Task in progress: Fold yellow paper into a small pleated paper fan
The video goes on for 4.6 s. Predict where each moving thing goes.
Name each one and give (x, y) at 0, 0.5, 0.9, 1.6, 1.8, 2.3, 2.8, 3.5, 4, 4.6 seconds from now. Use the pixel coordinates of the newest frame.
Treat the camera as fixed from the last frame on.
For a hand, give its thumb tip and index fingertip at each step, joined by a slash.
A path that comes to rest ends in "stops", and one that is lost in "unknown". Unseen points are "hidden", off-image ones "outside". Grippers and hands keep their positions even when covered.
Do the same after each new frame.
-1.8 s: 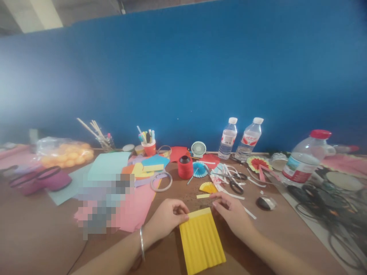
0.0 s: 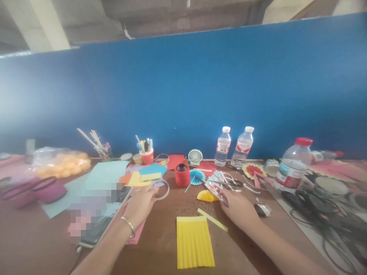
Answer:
white tape roll: (159, 189) (185, 193) (180, 188) (188, 189) (184, 179) hidden hidden hidden hidden (155, 199)
narrow pale yellow paper strip: (213, 220) (213, 220) (213, 220) (213, 220) (213, 220) (213, 220) (213, 220) (207, 213) (205, 201) (196, 179)
strip of white double-sided tape: hidden hidden hidden (209, 165) (199, 173) (197, 179) (195, 183) (194, 180) (193, 178) (195, 175)
left hand: (155, 197)/(158, 197) (171, 206)/(176, 208) (177, 204)/(183, 205) (188, 175)/(189, 184) (188, 177)/(189, 184) (189, 184)/(192, 187) (188, 179)/(188, 186) (171, 208)/(167, 204) (191, 179)/(191, 184) (195, 181)/(193, 179)
right hand: (225, 201)/(222, 196) (208, 203)/(205, 190) (196, 184)/(192, 182) (230, 153)/(232, 156) (235, 153)/(246, 137) (199, 182)/(196, 178) (203, 185)/(200, 190) (206, 207)/(196, 195) (204, 187)/(199, 173) (201, 183)/(200, 169)

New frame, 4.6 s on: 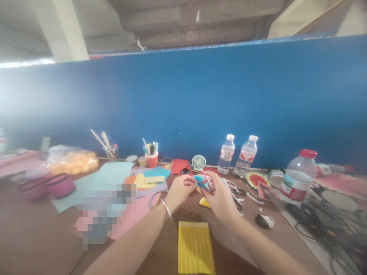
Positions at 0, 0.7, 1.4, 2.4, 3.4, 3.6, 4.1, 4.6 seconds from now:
left hand: (199, 185)/(196, 184) (202, 182)/(198, 177) (201, 182)/(198, 177) (199, 182)/(197, 174) (202, 182)/(198, 176) (200, 181)/(198, 176) (201, 180)/(196, 178) (199, 179)/(194, 178)
right hand: (205, 188)/(204, 174) (205, 182)/(203, 186) (204, 184)/(201, 186) (205, 182)/(201, 186) (207, 181)/(202, 185) (207, 181)/(203, 185) (205, 183)/(202, 188) (205, 183)/(200, 187)

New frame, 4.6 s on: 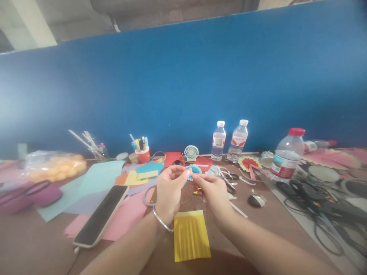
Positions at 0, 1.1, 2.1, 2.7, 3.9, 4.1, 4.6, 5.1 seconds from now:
narrow pale yellow paper strip: (191, 173) (192, 170) (192, 173) (192, 172) (187, 163) (185, 162) (182, 160) (193, 170)
strip of white double-sided tape: (192, 174) (193, 172) (201, 184) (198, 183) (197, 179) (196, 180) (197, 182) (197, 177)
left hand: (188, 170)/(184, 170) (186, 169)/(186, 159) (186, 175)/(191, 175) (187, 175)/(192, 174) (190, 177)/(193, 174) (187, 175)/(192, 174) (184, 173)/(189, 171) (193, 171)/(198, 171)

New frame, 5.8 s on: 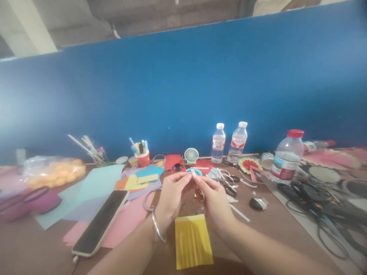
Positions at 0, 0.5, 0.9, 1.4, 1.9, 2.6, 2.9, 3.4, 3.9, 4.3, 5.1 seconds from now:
strip of white double-sided tape: (197, 180) (195, 177) (196, 177) (196, 177) (195, 177) (192, 177) (194, 178) (192, 177) (194, 177) (198, 182) (205, 182)
left hand: (192, 175)/(198, 176) (191, 175)/(197, 177) (193, 177)/(200, 175) (193, 176)/(200, 175) (194, 175)/(200, 181) (191, 175)/(194, 180) (193, 176)/(196, 180) (187, 170)/(191, 177) (192, 176)/(194, 172) (189, 176)/(194, 172) (187, 179)/(196, 172)
right hand: (197, 178)/(192, 182) (197, 179)/(192, 183) (198, 179)/(192, 182) (198, 179)/(192, 183) (198, 179)/(191, 183) (194, 179)/(191, 189) (196, 178)/(193, 189) (194, 183)/(193, 194) (196, 181)/(194, 192) (199, 180)/(196, 189) (205, 177)/(202, 183)

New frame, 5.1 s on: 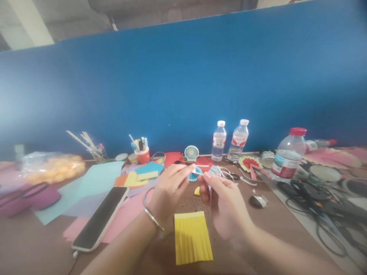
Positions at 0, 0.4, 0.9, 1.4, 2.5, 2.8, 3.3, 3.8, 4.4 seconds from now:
narrow pale yellow paper strip: (194, 170) (195, 169) (192, 169) (191, 169) (189, 168) (190, 170) (187, 168) (186, 169) (186, 166)
strip of white double-sided tape: (206, 180) (200, 182) (196, 180) (193, 173) (191, 172) (192, 173) (190, 173) (188, 173) (188, 170)
left hand: (187, 176)/(197, 169) (191, 174)/(196, 168) (192, 168)/(199, 172) (193, 169)/(198, 176) (191, 171)/(178, 153) (192, 172)/(179, 156) (188, 167)/(174, 152) (186, 167)/(173, 152) (189, 170)/(182, 157)
right hand: (206, 174)/(202, 180) (199, 178)/(193, 183) (196, 179)/(192, 190) (195, 179)/(192, 191) (195, 181)/(192, 191) (195, 178)/(192, 191) (193, 181)/(192, 195) (192, 182)/(189, 192) (195, 181)/(191, 190)

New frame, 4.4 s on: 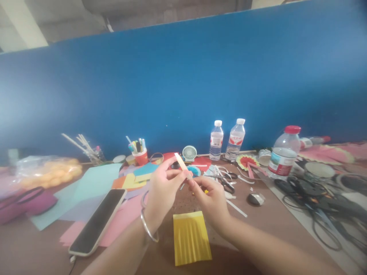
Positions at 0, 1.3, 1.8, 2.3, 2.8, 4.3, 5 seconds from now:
narrow pale yellow paper strip: (183, 167) (184, 165) (182, 166) (179, 165) (172, 166) (183, 182) (186, 185)
strip of white double-sided tape: (186, 171) (186, 170) (185, 170) (181, 170) (174, 169) (183, 182) (186, 185)
left hand: (187, 171)/(179, 158) (190, 172)/(181, 157) (188, 173)/(171, 154) (180, 166)/(165, 151) (172, 162)/(157, 150) (185, 178)/(186, 177) (189, 178)/(189, 182)
right hand: (193, 182)/(189, 190) (191, 183)/(188, 192) (190, 179)/(190, 194) (189, 186)/(188, 196) (194, 179)/(190, 181) (224, 174)/(226, 176) (229, 158)/(232, 157)

